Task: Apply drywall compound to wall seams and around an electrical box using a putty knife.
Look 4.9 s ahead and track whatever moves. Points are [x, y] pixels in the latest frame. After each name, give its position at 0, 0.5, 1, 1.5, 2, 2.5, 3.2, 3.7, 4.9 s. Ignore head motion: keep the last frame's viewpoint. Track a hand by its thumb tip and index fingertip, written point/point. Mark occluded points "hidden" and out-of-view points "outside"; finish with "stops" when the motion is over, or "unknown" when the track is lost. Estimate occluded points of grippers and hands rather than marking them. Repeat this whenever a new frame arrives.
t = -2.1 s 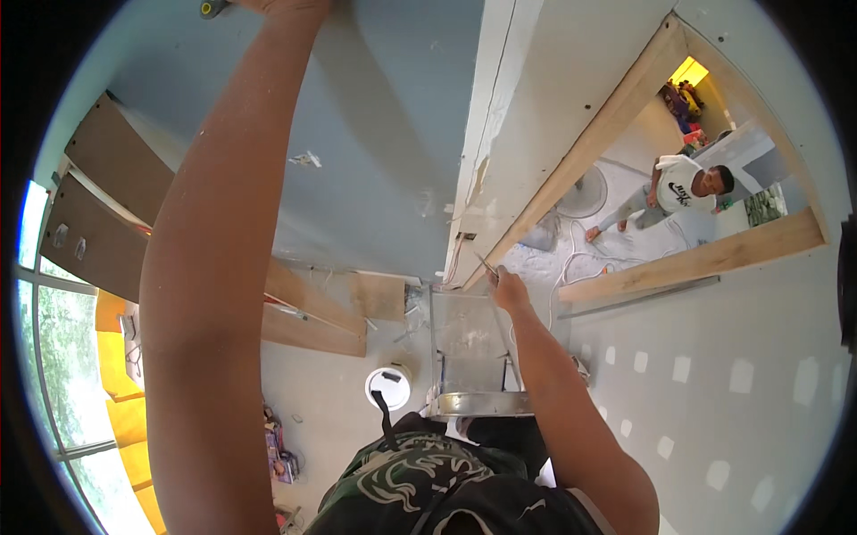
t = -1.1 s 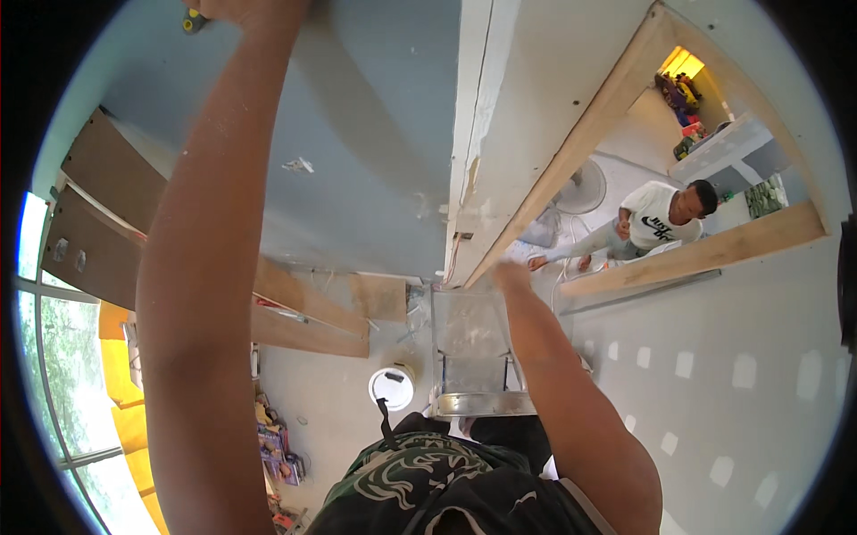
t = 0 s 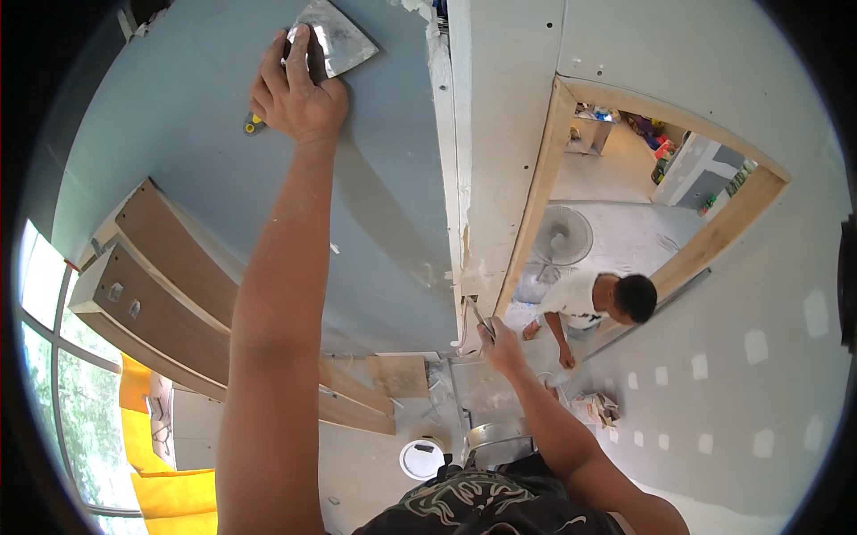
wide putty knife with yellow and black handle: [311, 56] [311, 51] [401, 310] [466, 380] [468, 405] [493, 384] [574, 369] [533, 388] [536, 390]
narrow metal putty knife with dark handle: [481, 321] [480, 359] [507, 332] [457, 367] [477, 408] [487, 390] [434, 342] [437, 235] [448, 192]
left hand: [305, 51]/[309, 24] [303, 48]/[307, 21] [416, 290]/[388, 269] [462, 352]/[473, 370] [452, 389]/[475, 387] [475, 370]/[498, 367] [431, 318]/[442, 331] [445, 243]/[431, 215] [451, 202]/[452, 177]
right hand: [481, 324]/[488, 325] [481, 359]/[483, 351] [507, 338]/[516, 329] [467, 372]/[467, 361] [534, 397]/[545, 405] [515, 378]/[512, 381] [584, 363]/[575, 358] [535, 390]/[537, 388] [538, 391]/[537, 389]

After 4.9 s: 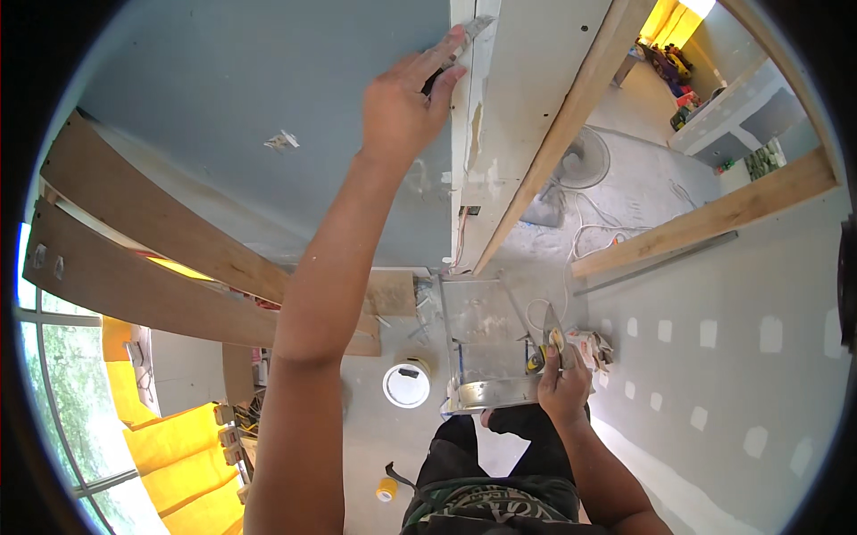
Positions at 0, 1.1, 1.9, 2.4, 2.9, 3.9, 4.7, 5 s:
narrow metal putty knife with dark handle: [455, 52] [455, 97] [449, 132] [442, 122] [450, 122] [453, 139] [446, 130] [453, 130]
left hand: [457, 67]/[463, 29] [461, 107]/[463, 76] [449, 142]/[457, 115] [442, 134]/[446, 107] [453, 129]/[459, 103] [453, 144]/[460, 119] [449, 141]/[449, 115] [455, 140]/[455, 114]

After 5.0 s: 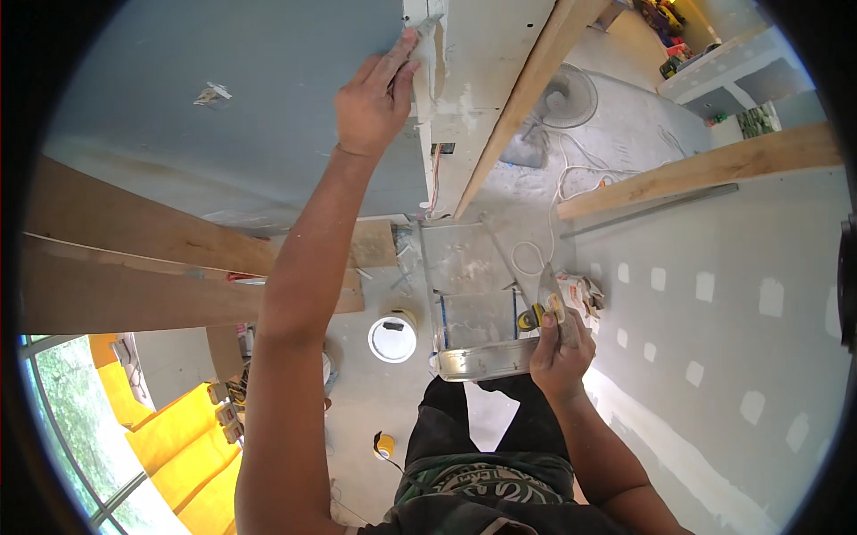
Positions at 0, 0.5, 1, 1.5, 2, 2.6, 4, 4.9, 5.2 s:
narrow metal putty knife with dark handle: [411, 48] [414, 57] [398, 115] [414, 78] [424, 82] [400, 132] [412, 91] [409, 116] [412, 99]
left hand: [415, 60]/[413, 29] [414, 67]/[419, 41] [401, 117]/[402, 91] [417, 84]/[420, 58] [421, 95]/[423, 69] [406, 138]/[401, 111] [420, 92]/[422, 68] [415, 119]/[413, 95] [417, 104]/[417, 80]

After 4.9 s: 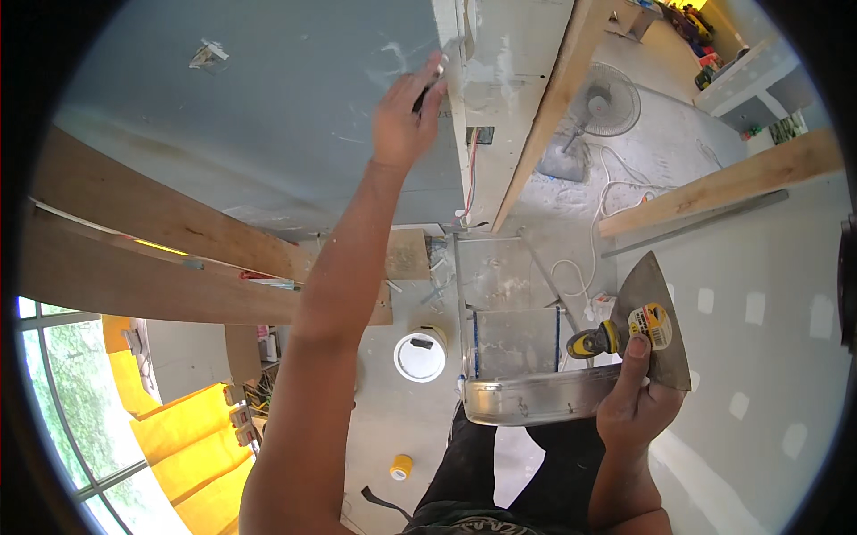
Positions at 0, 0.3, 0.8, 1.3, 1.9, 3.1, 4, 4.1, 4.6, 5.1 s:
wide putty knife with yellow and black handle: [639, 330] [635, 333] [635, 328] [599, 317] [605, 276] hidden [583, 311] [590, 308] [582, 338] [600, 291]
narrow metal putty knife with dark handle: [433, 80] [436, 62] [395, 179] [411, 378] [443, 361] hidden hidden hidden [461, 264] hidden
left hand: [441, 85]/[437, 55] [443, 69]/[441, 39] [412, 186]/[400, 160] [412, 389]/[416, 380] [475, 397]/[459, 341] [468, 367]/[456, 347] [472, 361]/[458, 339] [482, 367]/[461, 336] [520, 348]/[497, 265] [595, 334]/[566, 267]
right hand: [637, 335]/[635, 318] [635, 339]/[632, 321] [635, 337]/[634, 320] [597, 313]/[598, 298] [599, 297]/[605, 285] [600, 361]/[599, 339] [589, 339]/[586, 293] [593, 336]/[591, 292] [596, 351]/[604, 323] [607, 341]/[616, 309]

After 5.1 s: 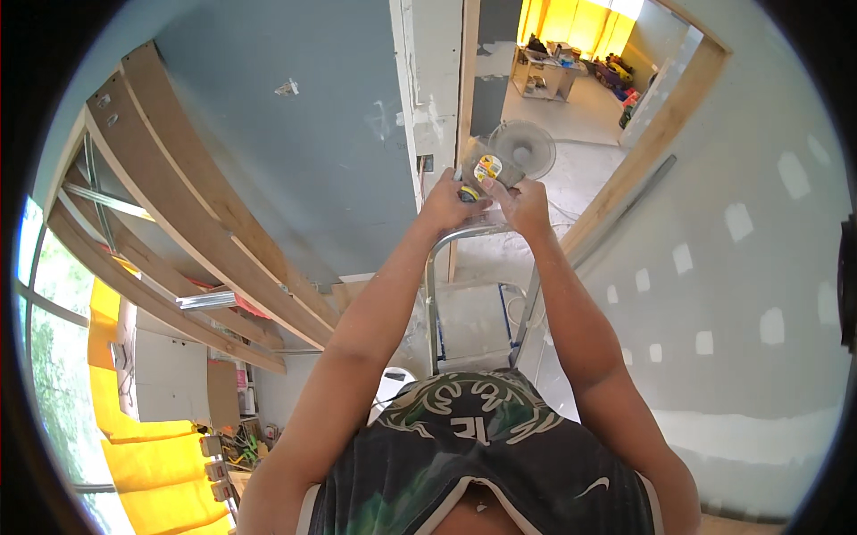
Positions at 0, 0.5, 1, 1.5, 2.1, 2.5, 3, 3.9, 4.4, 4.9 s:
wide putty knife with yellow and black handle: [485, 173] [472, 167] [458, 176] [435, 175] [437, 179] [462, 151] [428, 274] [396, 400] [382, 454] [385, 474]
narrow metal putty knife with dark handle: hidden hidden hidden hidden [446, 203] [467, 198] [425, 302] [384, 408] [400, 476] hidden
left hand: [494, 203]/[473, 183] [474, 193]/[456, 186] [473, 195]/[450, 184] [455, 197]/[442, 207] [451, 178]/[457, 175] [480, 172]/[483, 173] [446, 164]/[445, 172] [393, 413]/[380, 417] [395, 456]/[396, 463] [397, 475]/[396, 482]
right hand: [488, 180]/[492, 173] [483, 175]/[493, 166] [572, 203]/[573, 197] [518, 248]/[536, 223] [552, 205]/[532, 203] [476, 196]/[463, 189] [504, 182]/[495, 172] unknown

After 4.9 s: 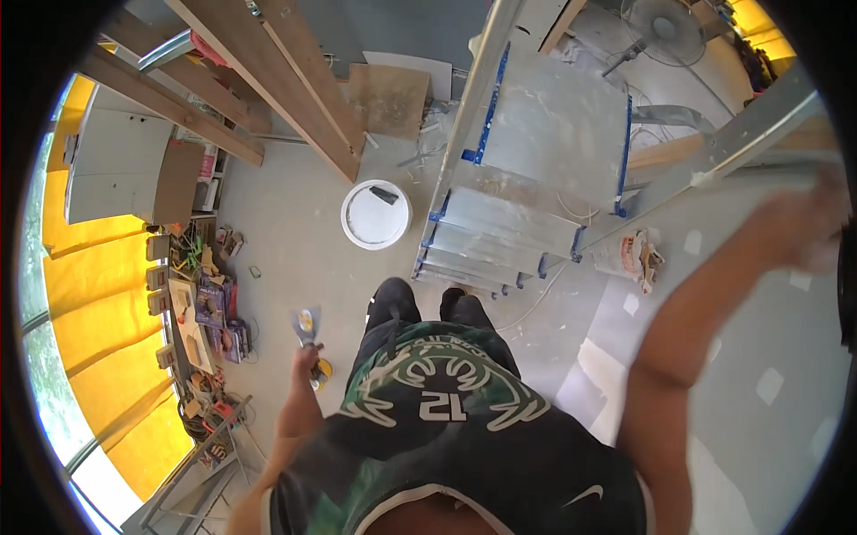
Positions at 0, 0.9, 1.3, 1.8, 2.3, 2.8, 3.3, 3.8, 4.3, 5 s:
wide putty knife with yellow and black handle: [309, 332] [255, 311] [250, 287] [303, 179] [385, 62] [486, 93] hidden hidden hidden hidden
narrow metal putty knife with dark handle: hidden hidden hidden hidden [410, 121] [510, 116] [556, 32] outside outside outside
aluminium stepladder with blue fittings: [557, 134] [572, 141] [641, 178] [639, 208] [646, 210] stops
left hand: [324, 338]/[320, 347] [264, 321]/[259, 326] [254, 298]/[251, 300] [303, 193]/[292, 197] [399, 99]/[412, 96] [479, 118]/[486, 122] unknown

